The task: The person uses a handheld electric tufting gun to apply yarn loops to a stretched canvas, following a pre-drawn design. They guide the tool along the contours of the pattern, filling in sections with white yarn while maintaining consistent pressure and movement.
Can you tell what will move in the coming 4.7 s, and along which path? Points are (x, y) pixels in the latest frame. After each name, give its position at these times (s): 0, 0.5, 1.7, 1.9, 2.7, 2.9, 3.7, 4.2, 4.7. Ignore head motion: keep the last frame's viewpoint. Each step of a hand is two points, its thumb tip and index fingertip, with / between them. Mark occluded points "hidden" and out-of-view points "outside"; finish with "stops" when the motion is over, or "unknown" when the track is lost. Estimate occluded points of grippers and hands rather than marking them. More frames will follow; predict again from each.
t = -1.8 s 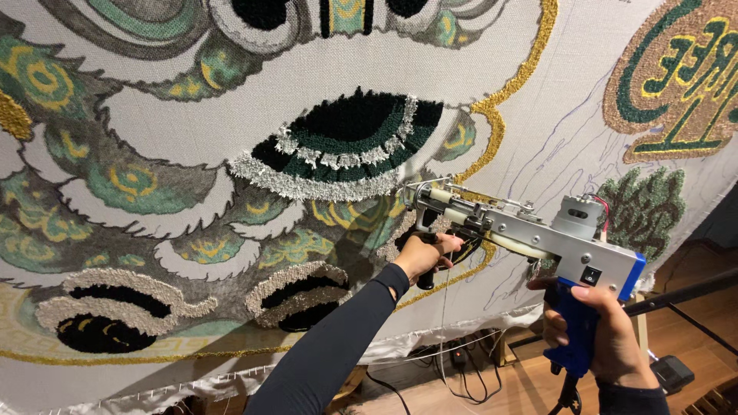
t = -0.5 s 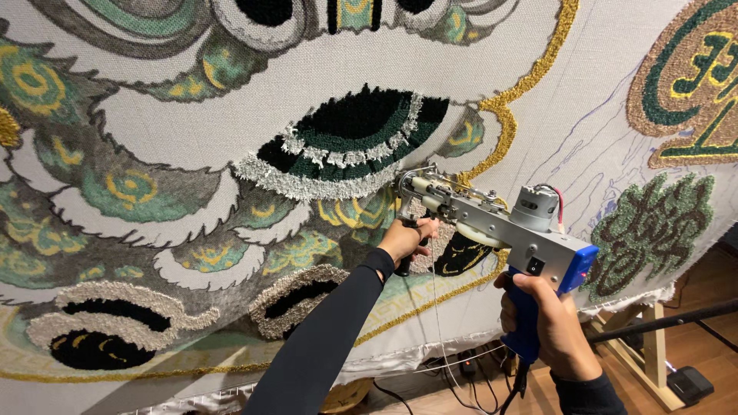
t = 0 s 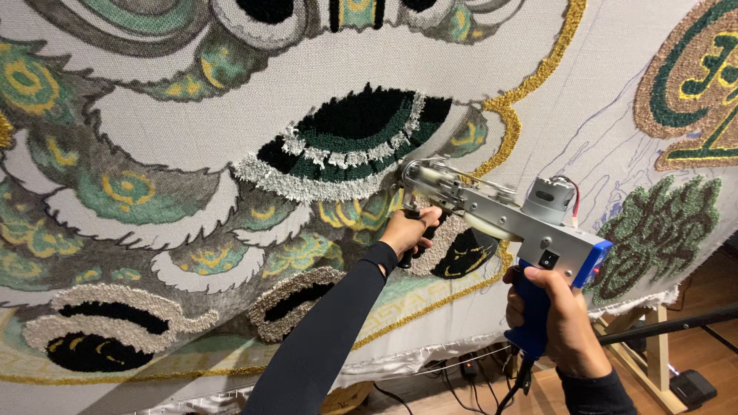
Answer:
silver and blue tufting gun: (521, 226) (529, 226) (596, 258) (580, 263) (562, 256) (547, 249) (523, 230) (528, 220) (566, 234)
left hand: (436, 212)/(437, 211) (444, 211)/(440, 204) (487, 244)/(483, 239) (477, 250)/(476, 252) (463, 252)/(461, 253) (458, 243)/(455, 244) (438, 216)/(439, 219) (441, 206)/(441, 207) (466, 220)/(458, 207)
right hand: (533, 271)/(512, 281) (545, 274)/(518, 279) (635, 318)/(576, 305) (612, 321)/(557, 309) (586, 309)/(540, 302) (565, 300)/(527, 298) (534, 276)/(510, 287) (541, 264)/(515, 275) (588, 290)/(545, 284)

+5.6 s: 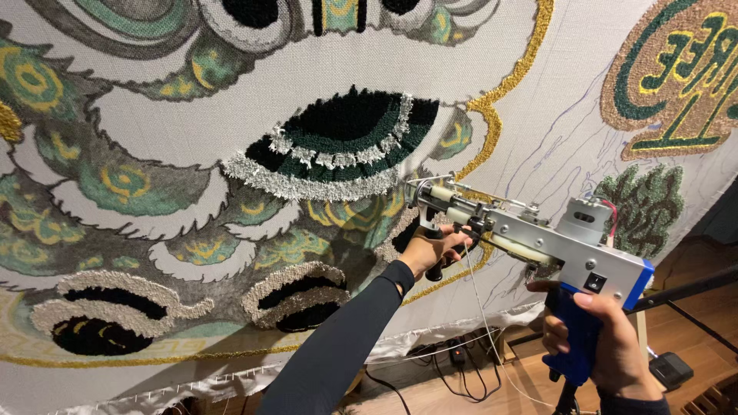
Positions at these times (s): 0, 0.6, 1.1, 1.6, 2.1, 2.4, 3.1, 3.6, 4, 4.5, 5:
silver and blue tufting gun: (556, 244) (541, 242) (537, 239) (544, 242) (537, 238) (528, 232) (495, 218) (499, 207) (505, 204) (536, 221) (570, 232)
left hand: (464, 233)/(471, 234) (453, 237)/(455, 242) (451, 235)/(452, 238) (453, 238)/(450, 233) (449, 233)/(450, 235) (446, 229)/(446, 233) (423, 212)/(423, 212) (424, 199)/(425, 200) (428, 196)/(425, 195) (450, 211)/(449, 208) (469, 222)/(467, 220)
right hand: (583, 297)/(532, 286) (561, 290)/(517, 282) (556, 284)/(516, 279) (568, 288)/(525, 284) (557, 281)/(516, 279) (547, 274)/(507, 272) (502, 257)/(484, 267) (508, 246)/(486, 257) (513, 246)/(488, 255) (556, 267)/(515, 260) (600, 287)/(550, 276)

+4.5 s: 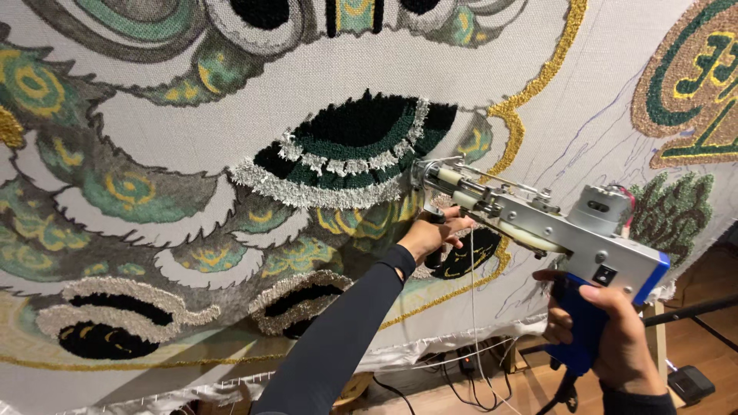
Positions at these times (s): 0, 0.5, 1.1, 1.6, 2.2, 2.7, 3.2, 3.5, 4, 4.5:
silver and blue tufting gun: (564, 235) (602, 249) (571, 256) (558, 247) (520, 233) (523, 225) (530, 214) (540, 219) (607, 241) (585, 255)
left hand: (469, 220)/(467, 216) (490, 233)/(486, 230) (471, 252)/(472, 253) (463, 242)/(463, 242) (415, 225)/(405, 241) (414, 217)/(405, 231) (417, 207)/(410, 218) (445, 211)/(435, 216) (486, 225)/(491, 226) (474, 250)/(477, 254)
right hand: (588, 287)/(540, 276) (638, 312)/(578, 295) (599, 311)/(548, 300) (581, 297)/(536, 290) (532, 280)/(513, 288) (535, 272)/(513, 280) (542, 264)/(516, 272) (558, 270)/(528, 274) (645, 305)/(582, 288) (619, 316)/(562, 300)

